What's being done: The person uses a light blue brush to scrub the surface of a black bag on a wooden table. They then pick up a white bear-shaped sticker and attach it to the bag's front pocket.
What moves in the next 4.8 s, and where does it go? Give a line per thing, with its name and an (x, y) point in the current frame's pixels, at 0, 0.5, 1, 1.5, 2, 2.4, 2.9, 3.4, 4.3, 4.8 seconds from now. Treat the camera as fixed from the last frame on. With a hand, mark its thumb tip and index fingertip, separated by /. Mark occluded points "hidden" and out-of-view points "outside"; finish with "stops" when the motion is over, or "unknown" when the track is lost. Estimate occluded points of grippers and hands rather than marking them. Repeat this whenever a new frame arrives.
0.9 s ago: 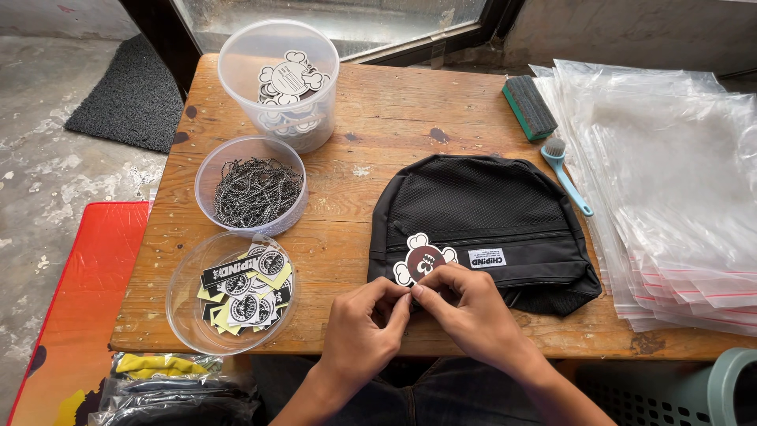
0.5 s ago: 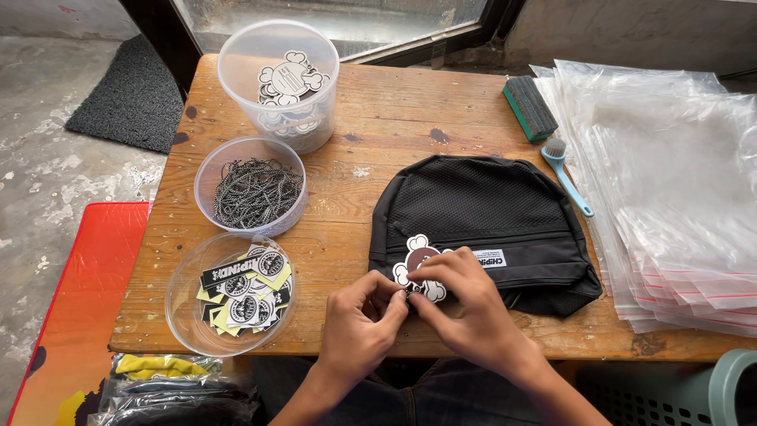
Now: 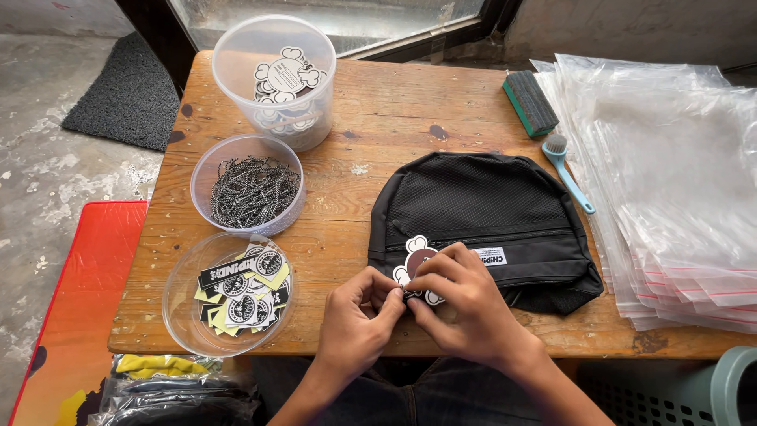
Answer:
right hand: (409, 297)/(409, 291) (406, 290)/(413, 291) (407, 290)/(413, 291) (398, 311)/(418, 311) (407, 293)/(415, 298) (413, 300)/(417, 300) (410, 286)/(415, 288) (412, 288)/(415, 288) (424, 282)/(425, 291) (428, 284)/(423, 289)

